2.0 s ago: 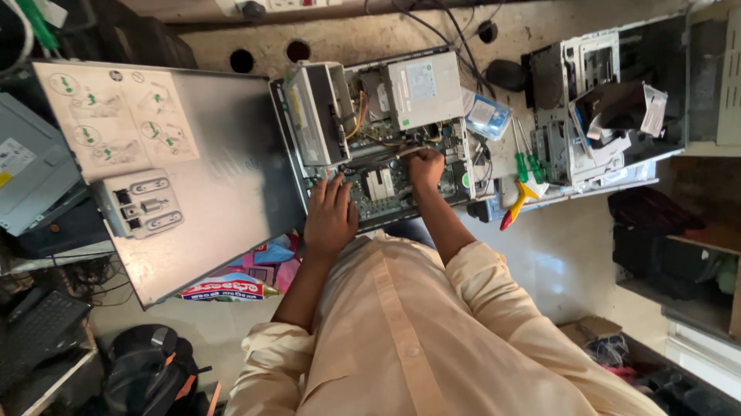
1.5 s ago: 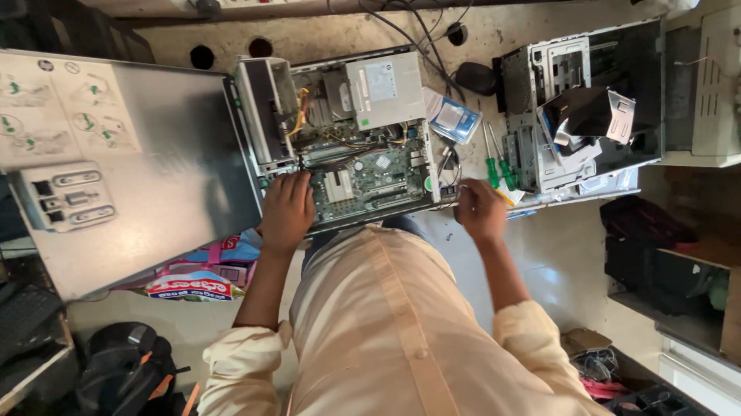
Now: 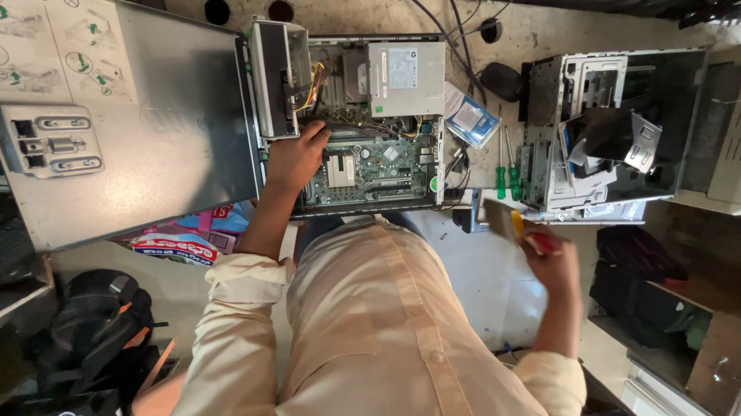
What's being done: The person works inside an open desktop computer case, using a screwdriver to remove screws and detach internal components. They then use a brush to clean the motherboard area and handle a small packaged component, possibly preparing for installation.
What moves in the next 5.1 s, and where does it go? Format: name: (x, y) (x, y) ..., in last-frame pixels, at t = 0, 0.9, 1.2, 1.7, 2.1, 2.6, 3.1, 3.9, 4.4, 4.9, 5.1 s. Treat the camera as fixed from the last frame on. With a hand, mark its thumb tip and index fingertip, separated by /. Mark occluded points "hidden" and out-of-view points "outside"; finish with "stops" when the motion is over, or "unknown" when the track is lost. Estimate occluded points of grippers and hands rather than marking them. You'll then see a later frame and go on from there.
paintbrush with yellow and red handle: (518, 226) (401, 166) (370, 159) (345, 160) (356, 157) (344, 153) (328, 163) (377, 157) (558, 162) (542, 158) (533, 187)
right hand: (521, 239)/(525, 229) (403, 176)/(390, 150) (399, 168)/(377, 144) (370, 161)/(356, 140) (376, 161)/(364, 143) (388, 154)/(380, 138) (371, 167)/(370, 147) (403, 165)/(410, 154) (515, 183)/(533, 185) (484, 148)/(501, 142) (475, 137)/(480, 143)

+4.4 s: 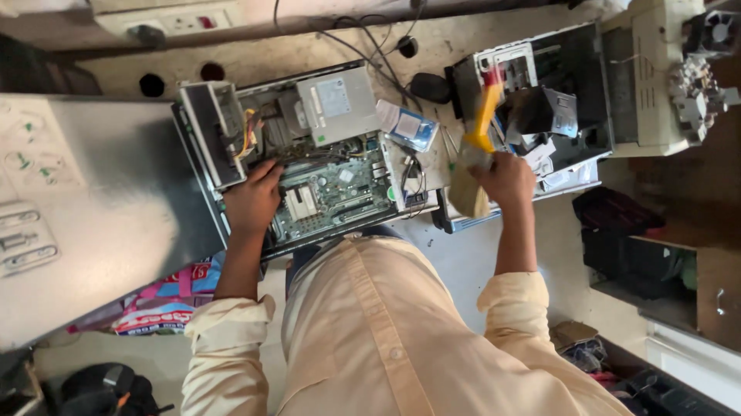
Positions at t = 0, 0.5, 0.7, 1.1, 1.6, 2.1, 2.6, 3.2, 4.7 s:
paintbrush with yellow and red handle: (478, 141) (467, 139) (462, 169) stops
blue and clear plastic blister package: (408, 126) (408, 126) (407, 127) (410, 125) (416, 129) (431, 122) (362, 168) (346, 172) (344, 192)
left hand: (274, 180)/(279, 169) (271, 178)/(279, 169) (273, 180)/(279, 172) (296, 193)/(296, 184) (407, 178)/(386, 178) (397, 177)/(382, 183) (326, 171)/(337, 161) (326, 188)/(326, 167) (353, 218)/(330, 179)
right hand: (468, 168)/(486, 166) (434, 144)/(448, 135) (424, 136)/(431, 140) (426, 134)/(431, 136) (426, 136)/(439, 123) (456, 135)/(456, 125) (390, 155)/(384, 154) (372, 158)/(363, 152) (358, 182)/(346, 179)

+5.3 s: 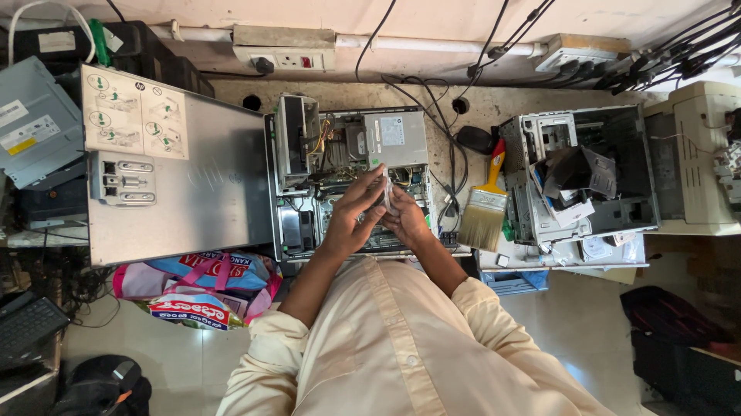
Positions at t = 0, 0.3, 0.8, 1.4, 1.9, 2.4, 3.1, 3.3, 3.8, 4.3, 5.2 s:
blue and clear plastic blister package: (388, 192) (384, 181) (383, 173) (382, 176) (379, 181) (385, 186) (397, 177) (406, 174) (419, 175) (435, 178) (433, 174)
left hand: (384, 207)/(385, 178) (374, 194)/(371, 176) (380, 197)/(379, 175) (374, 192)/(373, 185) (377, 194)/(372, 162) (370, 187)/(364, 161) (411, 200)/(406, 167) (405, 195)/(407, 166) (407, 196)/(414, 153) (430, 199)/(427, 153) (431, 198)/(423, 151)
right hand: (392, 193)/(381, 187) (393, 188)/(388, 183) (381, 192)/(380, 178) (393, 188)/(387, 183) (386, 193)/(387, 187) (407, 188)/(399, 182) (435, 185)/(431, 175) (449, 177)/(432, 175) (433, 168)/(437, 169) (440, 165)/(445, 162) (438, 157)/(441, 154)

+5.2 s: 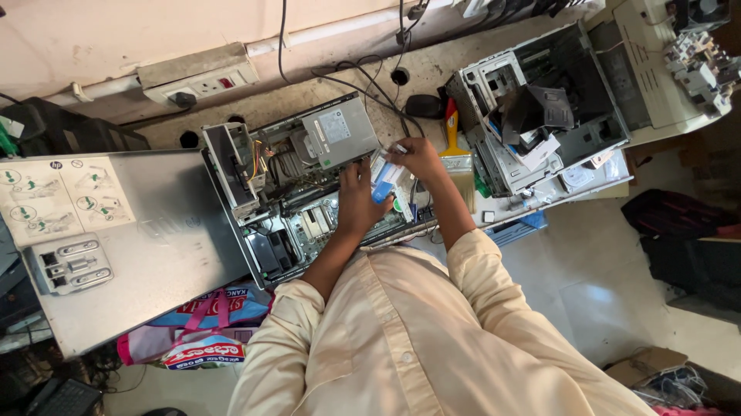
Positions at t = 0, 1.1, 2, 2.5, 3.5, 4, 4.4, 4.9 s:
RAM stick with white label: hidden hidden hidden hidden (404, 150) (416, 149) (417, 143) (398, 132)
right hand: (387, 156)/(391, 151) (379, 169)/(398, 154) (396, 165)/(395, 151) (393, 173)/(394, 156) (420, 141)/(416, 142) (446, 161)/(433, 160) (440, 156)/(434, 154) (423, 150)/(420, 150)

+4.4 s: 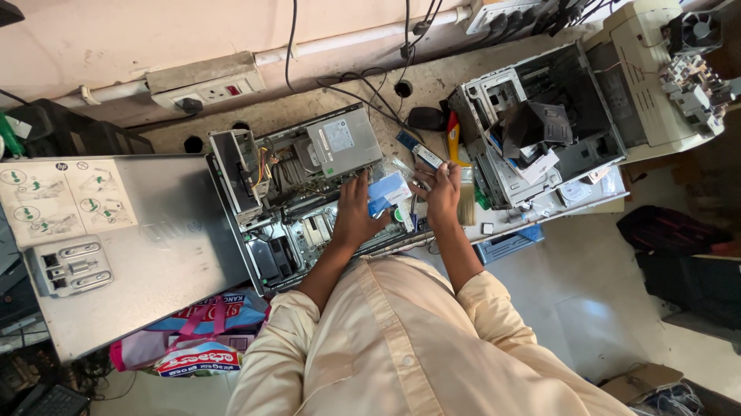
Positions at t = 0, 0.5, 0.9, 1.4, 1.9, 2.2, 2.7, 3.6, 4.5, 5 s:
blue and clear plastic blister package: (389, 190) (388, 191) (373, 182) (379, 182) (387, 187) stops
RAM stick with white label: (421, 151) (404, 140) (405, 151) (461, 179) (436, 181) stops
left hand: (386, 212)/(364, 170) (386, 214)/(364, 171) (379, 203)/(347, 169) (384, 200)/(352, 166) (390, 205)/(360, 164) stops
right hand: (444, 164)/(438, 163) (427, 158)/(424, 158) (437, 158)/(434, 157) (472, 193)/(474, 192) (445, 188)/(448, 190) (405, 190)/(403, 191) (404, 188)/(394, 192) (414, 177)/(395, 189) (418, 178)/(408, 161) (418, 170)/(404, 178)

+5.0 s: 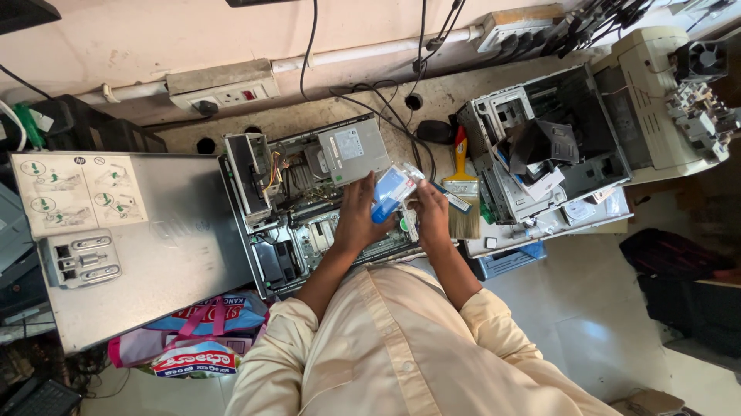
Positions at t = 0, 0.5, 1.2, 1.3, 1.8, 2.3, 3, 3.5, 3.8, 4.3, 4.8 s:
blue and clear plastic blister package: (396, 192) (387, 192) (393, 187) (393, 185) (399, 180) (403, 179) (467, 174) (443, 144) stops
RAM stick with white label: (453, 199) (453, 199) (453, 199) (453, 199) (453, 199) (453, 199) (453, 199) (453, 199) (453, 199) (428, 185) (396, 171)
left hand: (392, 217)/(371, 170) (391, 216)/(369, 168) (395, 213)/(368, 167) (395, 209)/(372, 171) (375, 198)/(377, 196) (382, 201)/(376, 179) (337, 208)/(337, 198) (288, 235)/(285, 228) (288, 239)/(279, 230) (291, 239)/(284, 229) (293, 241)/(292, 233)
right hand: (426, 181)/(411, 189) (415, 184)/(399, 176) (392, 196)/(391, 195) (399, 192)/(398, 191) (406, 185)/(408, 178) (411, 188)/(421, 173) (481, 170)/(487, 149) (449, 172)/(444, 160) (444, 201)/(442, 182) (446, 192)/(446, 184) (425, 173)/(420, 173)

